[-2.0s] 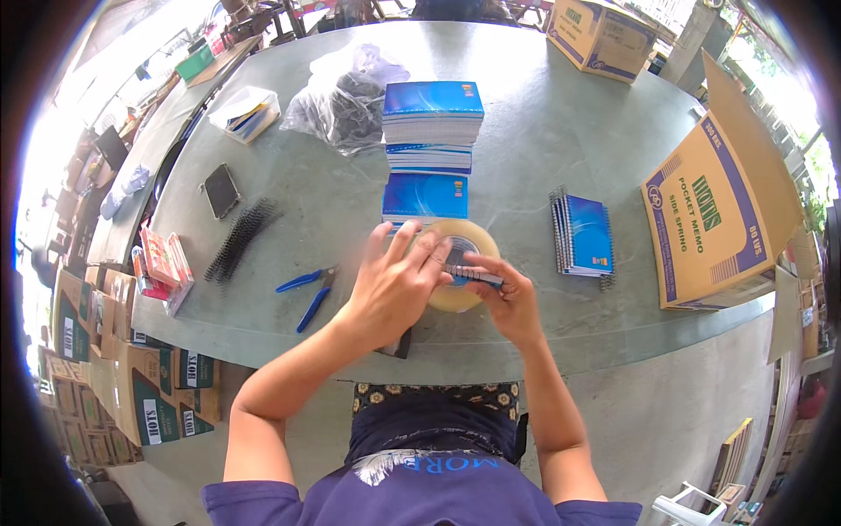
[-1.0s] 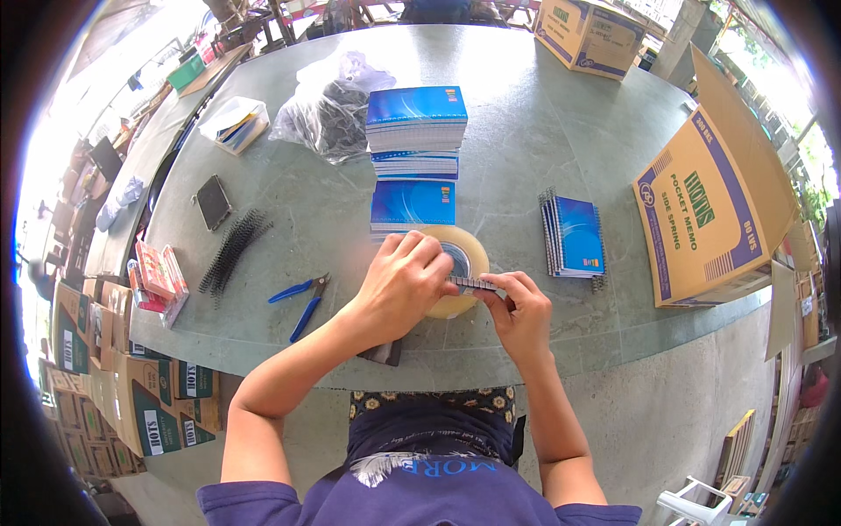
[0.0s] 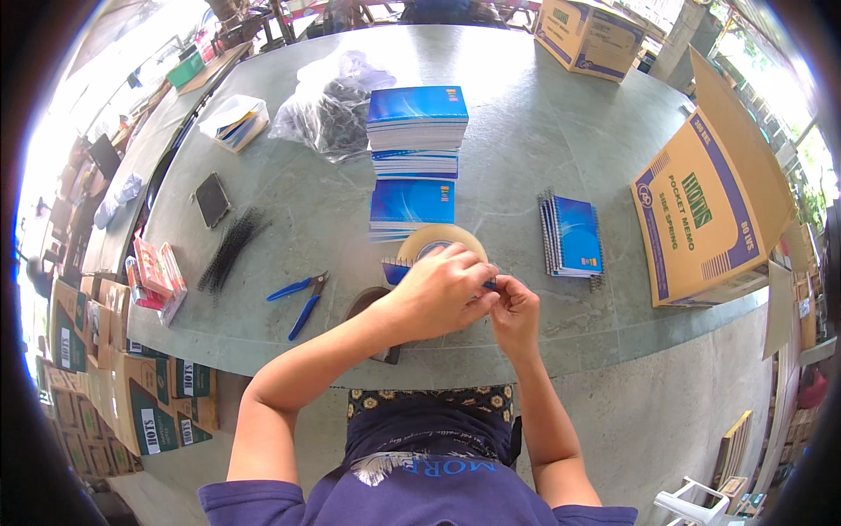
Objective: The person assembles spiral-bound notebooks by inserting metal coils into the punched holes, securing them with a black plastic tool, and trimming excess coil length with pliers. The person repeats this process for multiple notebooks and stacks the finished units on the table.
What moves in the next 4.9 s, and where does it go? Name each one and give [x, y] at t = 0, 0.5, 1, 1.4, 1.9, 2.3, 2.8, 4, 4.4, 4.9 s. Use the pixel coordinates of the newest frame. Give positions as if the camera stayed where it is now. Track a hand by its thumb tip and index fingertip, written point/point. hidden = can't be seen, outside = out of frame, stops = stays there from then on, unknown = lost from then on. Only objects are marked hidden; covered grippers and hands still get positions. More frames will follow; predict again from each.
blue pocket notebook: [410, 274] [407, 275] [531, 252] [598, 218] [578, 234] [580, 219] [577, 233] stops
blue pocket notebook: [413, 203] [413, 203] [413, 203] [413, 203] [413, 203] [410, 198] [429, 259] [439, 272] [438, 263] [433, 265]
black spiral coil: hidden hidden hidden hidden hidden hidden hidden [366, 260] [349, 262] [372, 259]
left hand: [486, 294]/[490, 273] [485, 297]/[487, 286] [473, 258]/[482, 238] [545, 295]/[557, 274] [418, 254]/[430, 242] [378, 227]/[383, 210] [245, 269]/[241, 272] [381, 265]/[384, 249] [364, 273]/[364, 255] [384, 255]/[377, 235]
right hand: [482, 287]/[479, 283] [482, 293]/[479, 285] [570, 257]/[575, 239] [611, 234]/[616, 217] [597, 243]/[600, 230] [560, 240]/[562, 227] [452, 251]/[445, 242] [418, 262]/[412, 255] [412, 258]/[409, 247] [409, 263]/[405, 253]

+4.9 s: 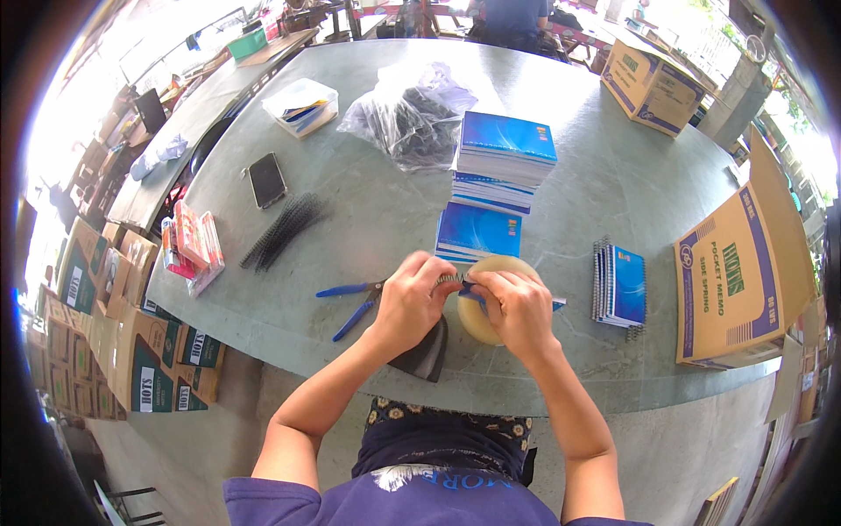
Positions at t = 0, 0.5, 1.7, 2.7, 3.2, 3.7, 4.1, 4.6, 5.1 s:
blue pocket notebook: [507, 297] [505, 296] [512, 303] [509, 306] [508, 309] [497, 299] [514, 298] [519, 305] [524, 304]
blue-handled pliers: [355, 301] [355, 301] [414, 278] [455, 273] [460, 272] [368, 289] [344, 297] stops
black plastic tool: [422, 351] [422, 351] [422, 351] [422, 351] [422, 351] [422, 351] [438, 310] [461, 313] [479, 339]
black spiral coil: [444, 279] [452, 277] [434, 258] [462, 265] [466, 271] [425, 262] [457, 269] [486, 291] [452, 284]
left hand: [456, 277]/[453, 257] [452, 274]/[447, 267] [401, 297]/[396, 273] [428, 292]/[417, 268] [421, 269]/[417, 262] [384, 308]/[359, 280] [426, 295]/[432, 266] [451, 321]/[473, 301] [471, 319]/[492, 304]
right hand: [479, 290]/[477, 279] [475, 282]/[479, 272] [472, 276]/[476, 266] [472, 276]/[480, 269] [471, 276]/[477, 271] [504, 291]/[512, 275] [523, 303]/[527, 287] [519, 310]/[523, 296] [517, 311]/[519, 298]

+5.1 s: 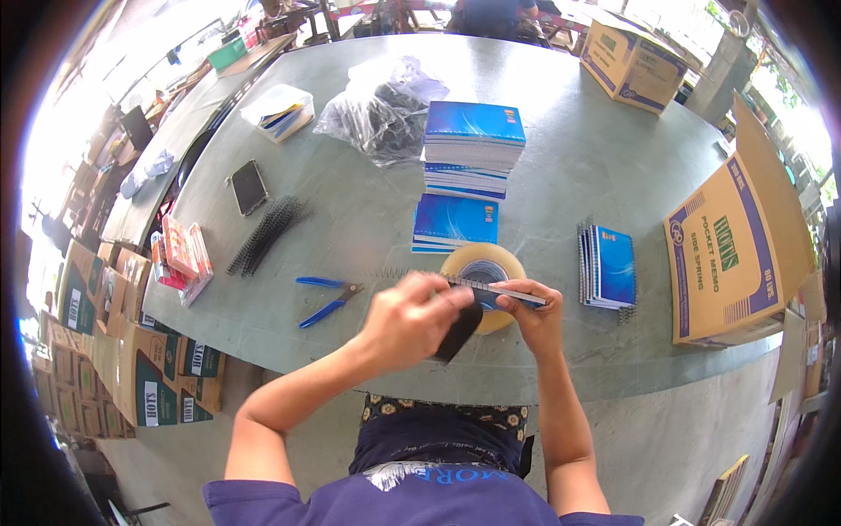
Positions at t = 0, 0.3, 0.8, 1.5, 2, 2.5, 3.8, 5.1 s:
blue pocket notebook: [495, 291] [498, 290] [502, 298] [501, 297] [477, 292] [499, 303] [506, 295] [617, 259]
black plastic tool: [456, 329] [449, 281] [469, 321] [488, 343] [415, 337] stops
black spiral coil: [427, 275] [482, 284] [476, 284] [467, 284] [461, 283] [512, 298] [513, 281] [599, 259]
left hand: [446, 309]/[466, 293] [433, 269]/[452, 246] [457, 301]/[471, 278] [491, 321]/[512, 305] [413, 328]/[418, 308] [498, 307]/[497, 284] [486, 297]/[488, 277] [426, 243]/[431, 225]
right hand: [496, 298]/[497, 284] [495, 298]/[496, 284] [494, 305]/[494, 288] [498, 313]/[490, 293] [496, 309]/[492, 281] [511, 307]/[513, 285] [542, 304]/[551, 286] [600, 299]/[606, 279]

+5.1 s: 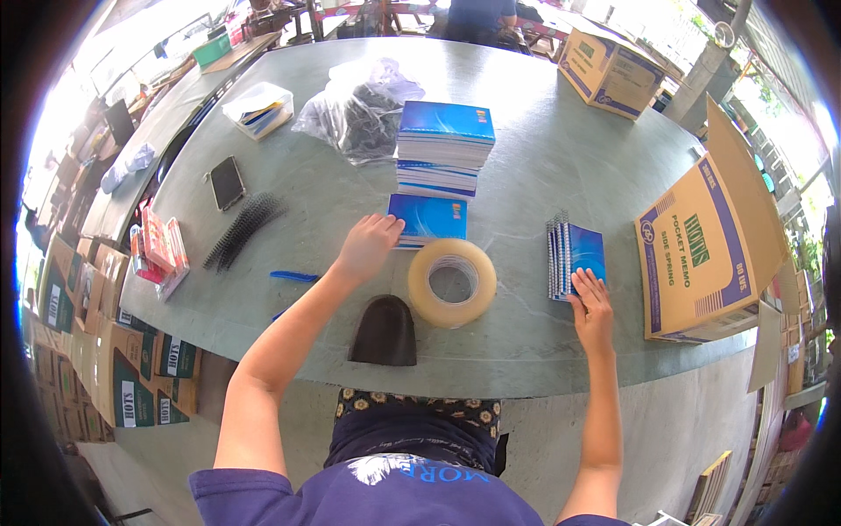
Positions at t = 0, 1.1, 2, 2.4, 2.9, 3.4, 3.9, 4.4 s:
blue pocket notebook: [427, 217] [446, 275] [447, 275] [451, 273] [448, 280] [452, 279] [456, 280] [441, 280]
black spiral coil: hidden hidden [266, 260] [296, 250] [362, 272] [394, 272] [392, 269] [374, 264]
left hand: [396, 239]/[402, 221] [244, 251]/[237, 248] [280, 249]/[272, 250] [305, 234]/[319, 249] [386, 277]/[389, 274] [395, 269]/[395, 264] [383, 274]/[381, 261] [388, 336]/[380, 306]
right hand: [569, 295]/[575, 275] [454, 274]/[455, 265] [437, 272]/[440, 265] [440, 270]/[443, 263] [430, 277]/[432, 266] [432, 278]/[428, 270] [422, 269]/[427, 259] [442, 273]/[448, 259]

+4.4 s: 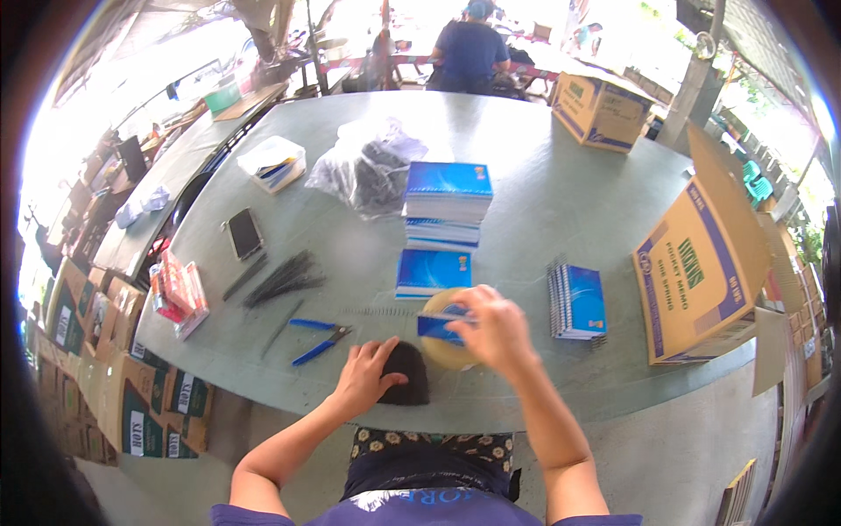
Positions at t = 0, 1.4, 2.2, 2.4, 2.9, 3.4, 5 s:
blue pocket notebook: [453, 325] [481, 334] [456, 328] [455, 329] [477, 335] [444, 331] [469, 336]
black plastic tool: [402, 375] [459, 343] [412, 392] [404, 394] [394, 393] stops
black spiral coil: [392, 312] [409, 290] [440, 317] [435, 322] [479, 332] [436, 326] [473, 321]
left hand: [404, 377]/[397, 350] [452, 332]/[462, 313] [420, 377]/[428, 358] [419, 363]/[425, 344] [472, 342]/[474, 323] [493, 353]/[501, 345] [476, 330]/[491, 318]
right hand: [454, 318]/[459, 305] [479, 345]/[478, 324] [474, 342]/[471, 323] [472, 337]/[467, 321] [479, 345]/[480, 333] [486, 353]/[484, 339] [492, 340]/[490, 327]

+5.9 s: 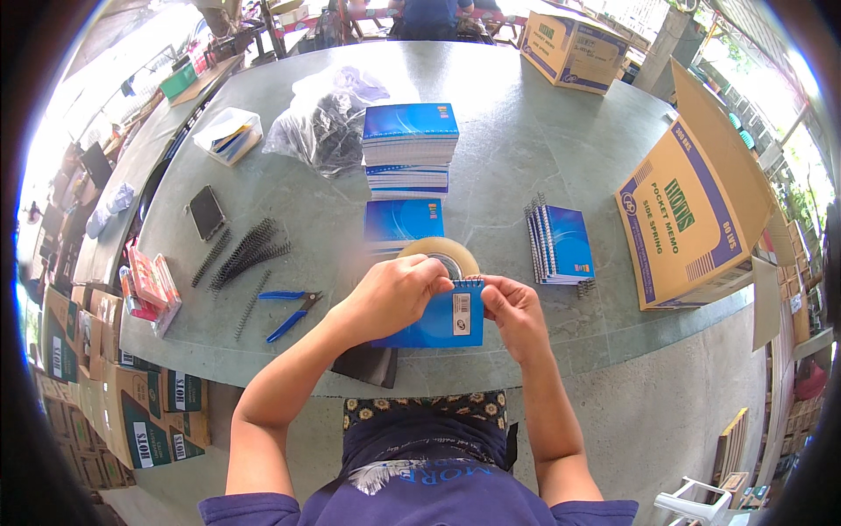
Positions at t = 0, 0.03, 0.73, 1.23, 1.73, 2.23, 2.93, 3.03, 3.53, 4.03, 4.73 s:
black spiral coil: [449, 283] [449, 283] [442, 297] hidden hidden hidden [430, 298] [430, 299] hidden hidden [441, 288]
left hand: [441, 283]/[440, 279] [441, 283]/[440, 278] [449, 291]/[444, 289] [449, 306]/[447, 299] [444, 304]/[443, 294] [438, 307]/[447, 294] [452, 310]/[457, 291] [446, 308]/[454, 288] [452, 299]/[459, 281] [455, 288]/[451, 285] [433, 302]/[432, 298]
right hand: [478, 290]/[470, 285] [476, 291]/[469, 287] [459, 309]/[457, 303] [463, 304]/[458, 294] [454, 319]/[455, 310] [455, 314]/[452, 310] [458, 313]/[458, 301] [460, 311]/[459, 297] [464, 305]/[463, 291] [460, 307]/[457, 294] [482, 278]/[475, 274]

